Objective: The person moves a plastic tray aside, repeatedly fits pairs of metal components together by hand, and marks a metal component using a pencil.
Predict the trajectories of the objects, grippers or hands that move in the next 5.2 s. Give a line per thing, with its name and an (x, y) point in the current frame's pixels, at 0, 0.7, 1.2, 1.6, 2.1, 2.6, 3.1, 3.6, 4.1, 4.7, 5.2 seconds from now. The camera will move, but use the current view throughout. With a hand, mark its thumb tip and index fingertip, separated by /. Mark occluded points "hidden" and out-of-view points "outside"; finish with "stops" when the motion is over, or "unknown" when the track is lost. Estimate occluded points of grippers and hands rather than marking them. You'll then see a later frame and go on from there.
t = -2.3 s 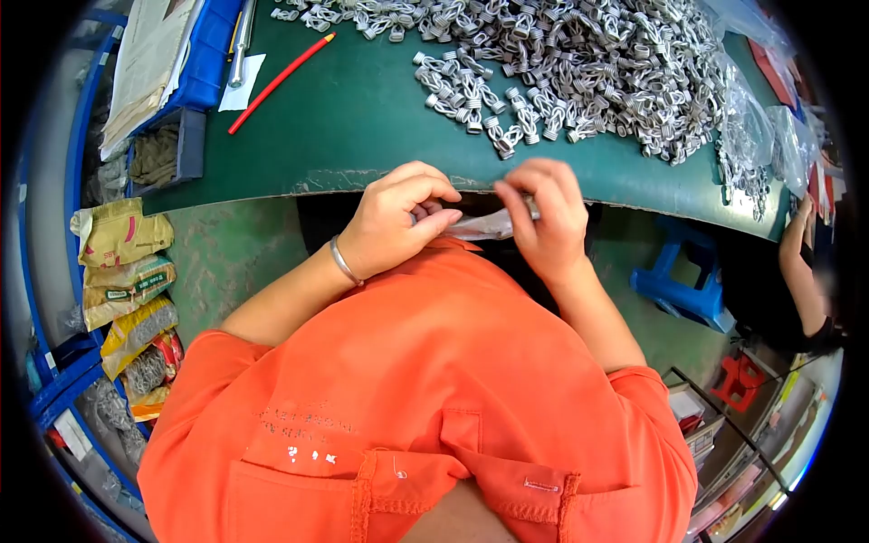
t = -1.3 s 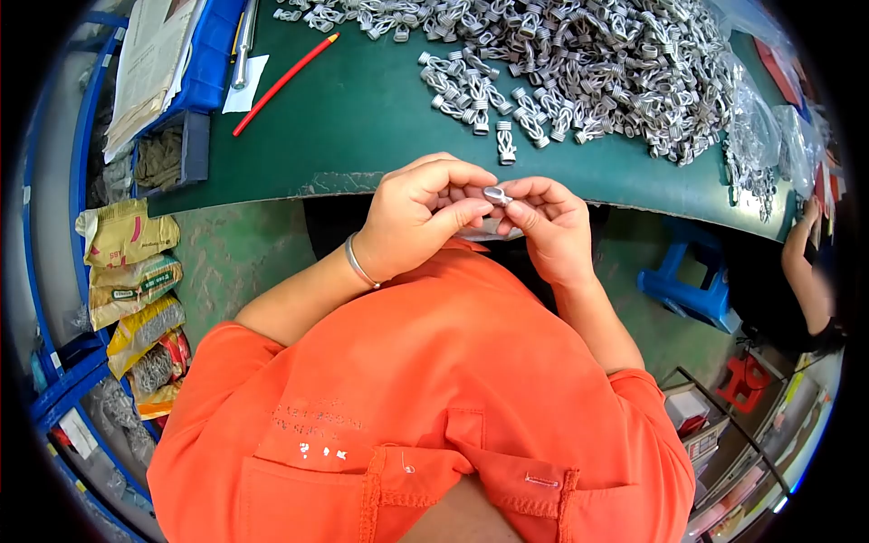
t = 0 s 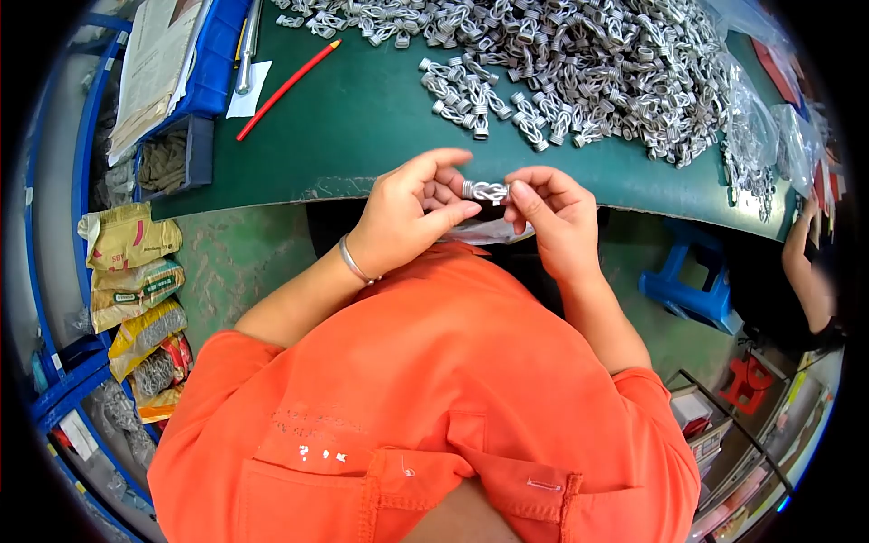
silver knot-shaped metal part: (485, 191) (494, 203) (491, 210) (489, 209) (534, 133) hidden hidden hidden hidden hidden hidden
silver knot-shaped metal part: hidden hidden hidden hidden hidden hidden (501, 155) (491, 174) (501, 200) stops
left hand: (466, 200)/(468, 175) (467, 215)/(470, 192) (473, 227)/(465, 212) (469, 232)/(465, 212) (443, 156)/(433, 159) (438, 155)/(430, 158) (471, 171)/(470, 133) (475, 188)/(480, 156) (487, 210)/(488, 185) (475, 214)/(476, 191) (475, 223)/(475, 200)
right hand: (515, 185)/(506, 180) (507, 220)/(543, 196) (505, 217)/(542, 188) (502, 216)/(535, 186) (505, 101)/(500, 98) outside (556, 153)/(555, 126) (511, 187)/(520, 169) (514, 204)/(512, 185) (510, 221)/(558, 189) (513, 215)/(545, 178)

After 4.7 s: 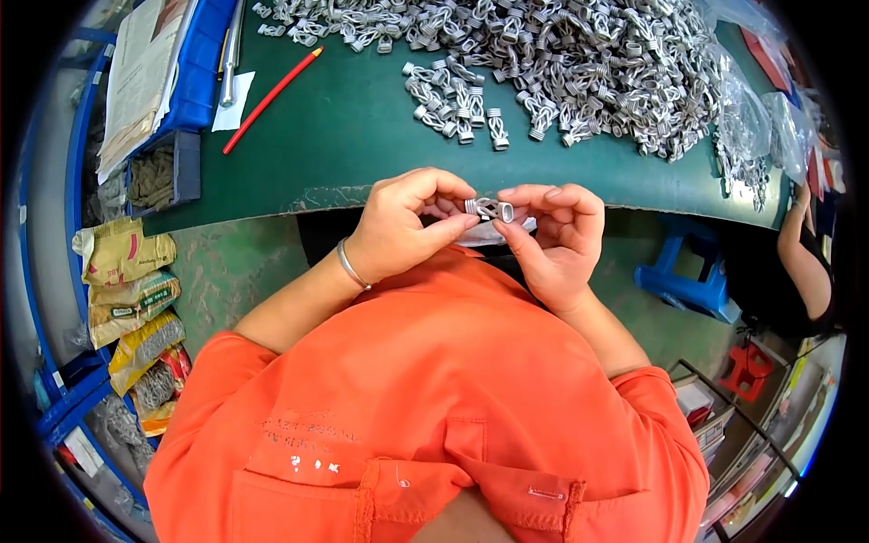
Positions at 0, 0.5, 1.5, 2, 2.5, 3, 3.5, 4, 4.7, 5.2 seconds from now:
silver knot-shaped metal part: (498, 129) (498, 129) (478, 189) (484, 205) (456, 220) hidden hidden hidden hidden hidden
silver knot-shaped metal part: hidden hidden (542, 122) (542, 122) (542, 122) (523, 137) (478, 196) (487, 207) (470, 214) hidden
silver knot-shaped metal part: hidden hidden hidden hidden hidden (530, 107) (530, 107) (530, 107) (526, 111) (470, 187)
left hand: (463, 220)/(464, 197) (463, 230)/(462, 206) (456, 203)/(453, 166) (458, 222)/(460, 195) (445, 227)/(444, 214) (445, 222)/(448, 197) (461, 202)/(464, 175) (461, 216)/(466, 190) (448, 227)/(457, 213) (453, 200)/(457, 169)
right hand: (499, 226)/(547, 193) (502, 219)/(534, 180) (511, 178)/(500, 175) (496, 220)/(523, 195) (504, 209)/(512, 201) (525, 161)/(540, 143) (504, 200)/(495, 188) (500, 225)/(548, 196) (537, 131)/(545, 116) (498, 194)/(505, 171)

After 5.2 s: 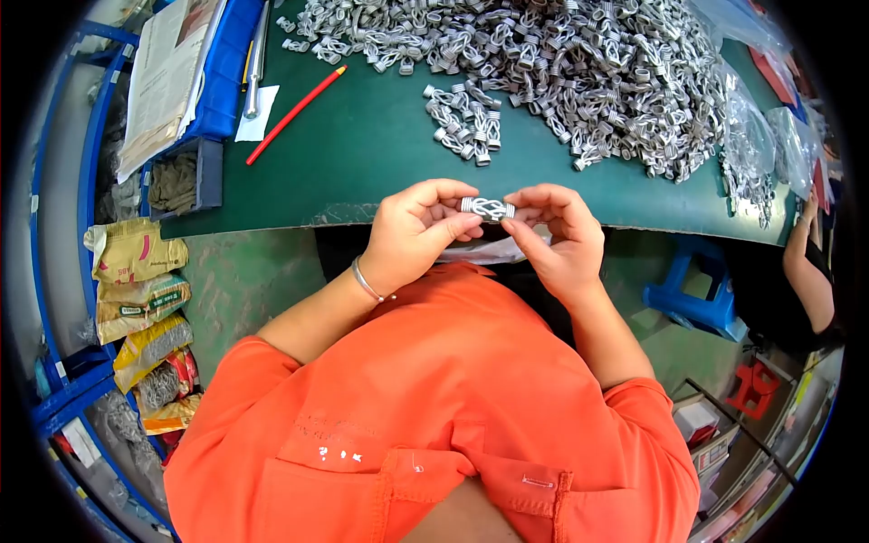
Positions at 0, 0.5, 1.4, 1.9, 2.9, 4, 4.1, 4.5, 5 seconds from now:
silver knot-shaped metal part: (487, 209) (497, 224) hidden hidden hidden hidden hidden hidden hidden
silver knot-shaped metal part: hidden hidden hidden (478, 184) (478, 197) (486, 240) (485, 242) hidden hidden
silver knot-shaped metal part: hidden hidden hidden (486, 174) (486, 174) (486, 174) (486, 174) (486, 174) (478, 233)
left hand: (470, 220)/(474, 190) (476, 240)/(477, 215) (426, 299)/(441, 295) (438, 299)/(454, 284) (454, 215)/(449, 169) (459, 249)/(462, 227) (459, 249)/(463, 227) (455, 251)/(458, 222) (461, 249)/(463, 216)
right hand: (512, 215)/(520, 194) (511, 240)/(537, 221) (501, 169)/(500, 147) (513, 185)/(516, 171) (488, 218)/(496, 198) (491, 254)/(529, 223) (491, 257)/(521, 229) (508, 201)/(508, 189) (509, 218)/(499, 216)

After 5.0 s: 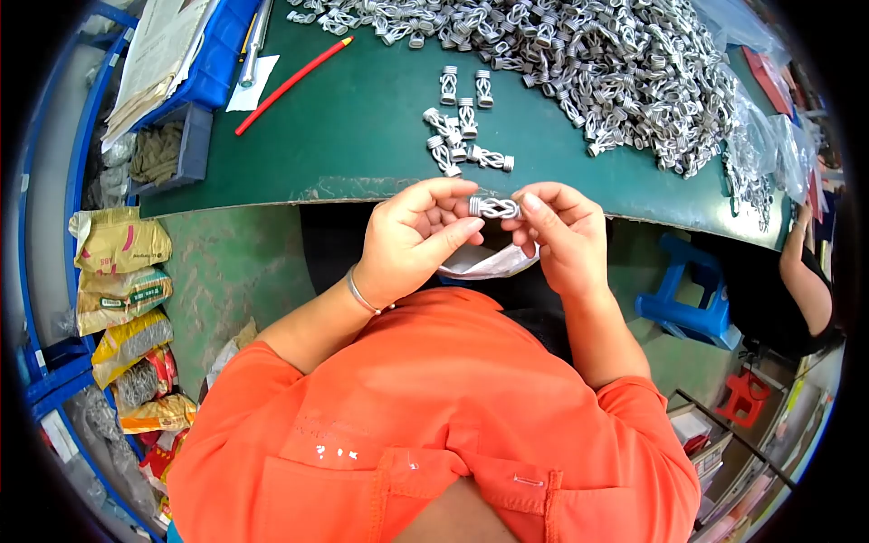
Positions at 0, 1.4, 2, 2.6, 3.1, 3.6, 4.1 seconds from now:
silver knot-shaped metal part: (494, 208) (484, 228) (492, 224) hidden hidden hidden hidden
silver knot-shaped metal part: (492, 159) (492, 159) (492, 159) (490, 159) (487, 210) (497, 221) hidden
left hand: (473, 228)/(475, 191) (470, 240)/(471, 215) (461, 237)/(464, 213) (457, 236)/(456, 203) (468, 224)/(469, 191) (469, 238)/(469, 209) (452, 221)/(452, 198)
right hand: (527, 194)/(515, 194) (503, 230)/(497, 219) (504, 240)/(545, 209) (516, 180)/(521, 161) (515, 208)/(499, 206) (511, 236)/(540, 222) (445, 142)/(460, 124)

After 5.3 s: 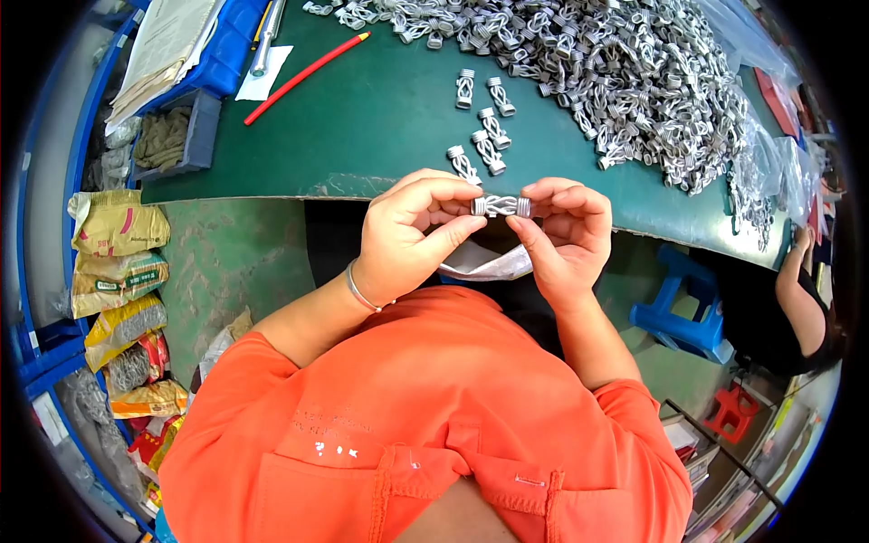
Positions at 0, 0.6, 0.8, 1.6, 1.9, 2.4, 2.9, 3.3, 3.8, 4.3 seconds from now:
silver knot-shaped metal part: (487, 152) (486, 150) (497, 156) (493, 222) hidden hidden hidden hidden hidden hidden
silver knot-shaped metal part: (464, 167) (464, 167) (464, 167) (464, 167) (461, 163) (483, 210) (484, 232) hidden hidden hidden
silver knot-shaped metal part: (494, 129) (494, 129) (494, 129) (494, 129) (494, 129) (494, 129) (494, 129) (493, 141) (491, 210) (480, 228)
left hand: (474, 222)/(477, 192) (467, 235)/(471, 216) (464, 222)/(470, 193) (471, 235)/(474, 211) (459, 227)/(460, 207) (463, 221)/(464, 186) (471, 244)/(479, 221) (465, 232)/(470, 191) (467, 220)/(472, 189) (472, 238)/(478, 212)
right hand: (512, 222)/(554, 196) (508, 180)/(510, 165) (518, 171)/(519, 159) (514, 237)/(528, 234) (481, 185)/(480, 167) (511, 211)/(494, 209) (516, 222)/(528, 213) (515, 143)/(516, 133) (519, 211)/(514, 201) (531, 192)/(535, 185)

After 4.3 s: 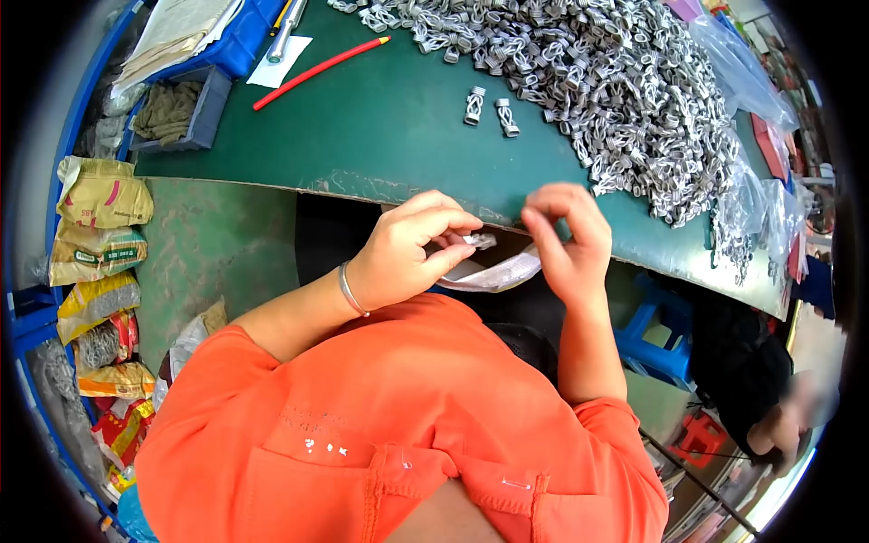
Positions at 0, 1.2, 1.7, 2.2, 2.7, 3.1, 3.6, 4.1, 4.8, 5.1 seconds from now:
red pencil: (319, 69) (319, 69) (319, 69) (319, 69) (319, 69) (319, 69) (319, 69) (319, 69) (254, 37) (252, 36)
silver knot-shaped metal part: (506, 118) (499, 230) hidden hidden hidden hidden hidden hidden hidden hidden
silver knot-shaped metal part: (474, 106) (474, 106) (474, 106) (480, 188) (489, 221) (488, 230) (482, 245) hidden hidden hidden
left hand: (467, 249)/(476, 225) (471, 241)/(476, 223) (462, 241)/(461, 230) (456, 206)/(454, 164) (464, 234)/(468, 207) (467, 238)/(467, 214) (426, 39)/(420, 7) outside (254, 58)/(255, 51) (265, 58)/(265, 41)
right hand: (527, 212)/(533, 205) (512, 250)/(536, 233) (497, 162)/(498, 136) (509, 176)/(498, 167) (508, 239)/(542, 211) (510, 247)/(549, 221) (493, 266)/(496, 262) (518, 208)/(526, 198) (347, 19)/(342, 3) (327, 0)/outside

